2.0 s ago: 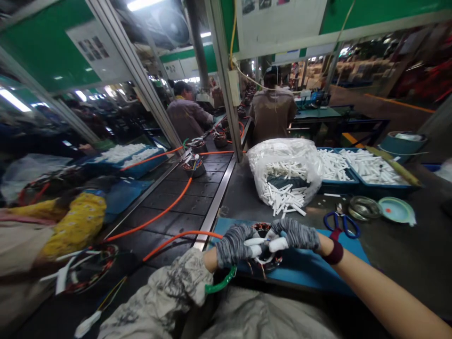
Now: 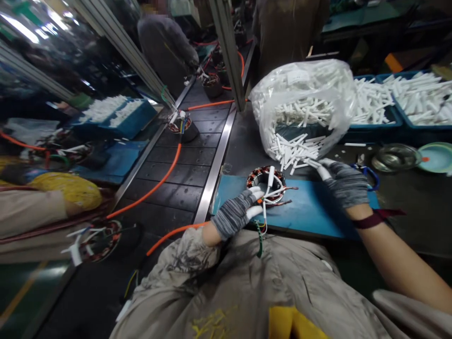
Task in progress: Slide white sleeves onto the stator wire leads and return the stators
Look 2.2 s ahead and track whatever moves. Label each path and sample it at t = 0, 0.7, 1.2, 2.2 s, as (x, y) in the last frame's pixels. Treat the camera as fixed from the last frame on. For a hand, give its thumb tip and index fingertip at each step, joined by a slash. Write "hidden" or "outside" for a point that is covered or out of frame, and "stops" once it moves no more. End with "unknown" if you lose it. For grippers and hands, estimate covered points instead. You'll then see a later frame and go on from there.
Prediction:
white sleeve: (311, 163) (289, 189) (278, 189) (296, 188)
left hand: (259, 207)/(263, 193) (260, 201)/(264, 188) (263, 199)/(267, 188) (265, 208)/(272, 198)
right hand: (316, 169)/(316, 167) (295, 193)/(286, 186) (278, 191)/(268, 190) (312, 202)/(310, 197)

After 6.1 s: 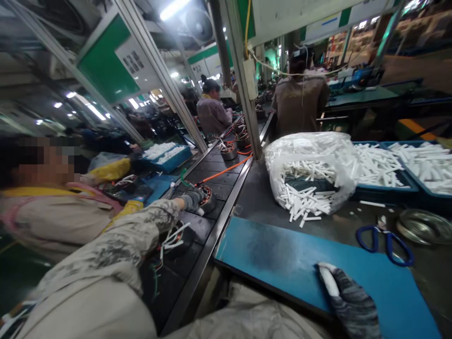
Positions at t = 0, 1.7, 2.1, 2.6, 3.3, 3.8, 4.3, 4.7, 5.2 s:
copper-wound stator with orange cable: hidden (276, 245) (286, 244) (278, 248) (278, 247) (283, 248) (277, 245) stops
white sleeve: hidden hidden hidden hidden hidden hidden hidden (326, 244) (312, 257)
right hand: (327, 278)/(317, 264) (291, 248)/(282, 231) (299, 243)/(288, 236) (277, 256)/(275, 251) (276, 251)/(278, 248) (296, 252)/(297, 242) (309, 222)/(310, 220) (321, 247)/(327, 241) (313, 262)/(313, 259)

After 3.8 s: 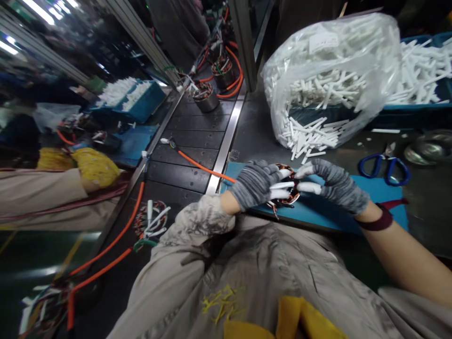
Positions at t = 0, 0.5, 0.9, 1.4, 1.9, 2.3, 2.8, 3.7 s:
copper-wound stator with orange cable: (282, 186) (276, 184) (276, 186) (274, 185) stops
white sleeve: hidden hidden (329, 177) (312, 190) (293, 189) (290, 181) (293, 180) (302, 184)
left hand: (284, 191)/(285, 172) (286, 197)/(279, 188) (278, 207)/(276, 187) (264, 203)/(278, 197) (264, 200)/(277, 197) (268, 196)/(273, 188) (269, 197)/(269, 193) (276, 207)/(277, 192)
right hand: (298, 188)/(298, 179) (309, 159)/(309, 158) (324, 180)/(330, 174) (314, 194)/(313, 191) (301, 182)/(302, 205) (296, 183)/(288, 181) (291, 187)/(281, 186) (319, 187)/(318, 184)

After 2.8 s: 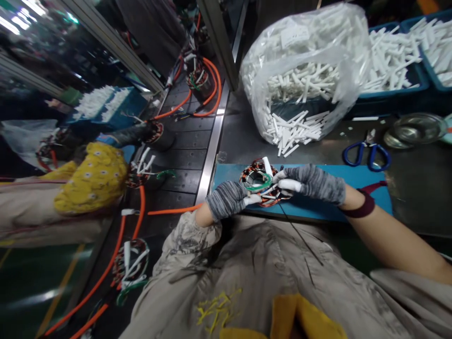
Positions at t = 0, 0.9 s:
white sleeve: (279, 176) (289, 179)
left hand: (259, 196)/(259, 191) (266, 205)/(266, 190)
right hand: (277, 184)/(269, 184) (305, 181)/(305, 177)

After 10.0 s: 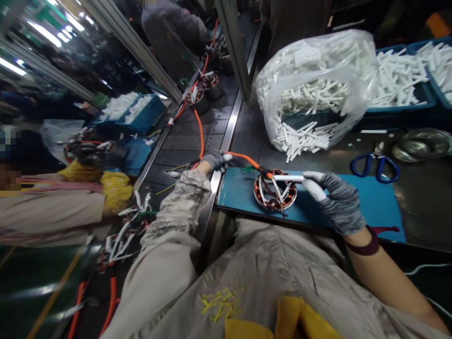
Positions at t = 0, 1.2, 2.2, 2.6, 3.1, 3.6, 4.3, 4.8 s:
copper-wound stator with orange cable: (275, 191) (271, 194) (277, 193) (272, 186) (271, 179) (270, 180) (270, 188) (269, 188)
white sleeve: hidden hidden hidden hidden hidden hidden (316, 137) (319, 147)
right hand: (309, 182)/(304, 173) (279, 188)/(266, 180) (291, 195)/(286, 188) (294, 174)/(290, 164) (282, 193)/(285, 190) (276, 176)/(272, 172) (301, 142)/(304, 136) (316, 151)/(313, 144)

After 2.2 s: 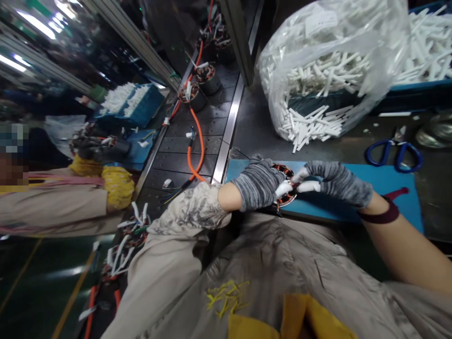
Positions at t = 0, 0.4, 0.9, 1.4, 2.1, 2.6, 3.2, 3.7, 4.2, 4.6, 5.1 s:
copper-wound stator with orange cable: (282, 186) (277, 180) (276, 172) (276, 173) (276, 181) (274, 181) stops
white sleeve: hidden hidden hidden hidden (326, 125) (331, 136) (295, 172) (280, 176) (288, 177) stops
white sleeve: hidden hidden hidden hidden hidden (309, 151) (309, 151) (309, 151) (309, 151) (323, 152) (306, 183)
left hand: (287, 187)/(273, 187) (296, 160)/(284, 164) (273, 181)/(270, 172) (276, 176)/(270, 169) (287, 194)/(273, 182) (274, 191)/(271, 185) (271, 189)/(270, 186) (271, 189)/(273, 186) (271, 187)/(272, 186) stops
right hand: (299, 189)/(292, 181) (301, 167)/(298, 156) (288, 187)/(291, 184) (282, 169)/(278, 164) (309, 131)/(313, 125) (327, 140)/(324, 133) (292, 178)/(290, 171) (283, 182)/(279, 185) (289, 159)/(283, 165) (322, 157)/(317, 156) (308, 183)/(304, 184)

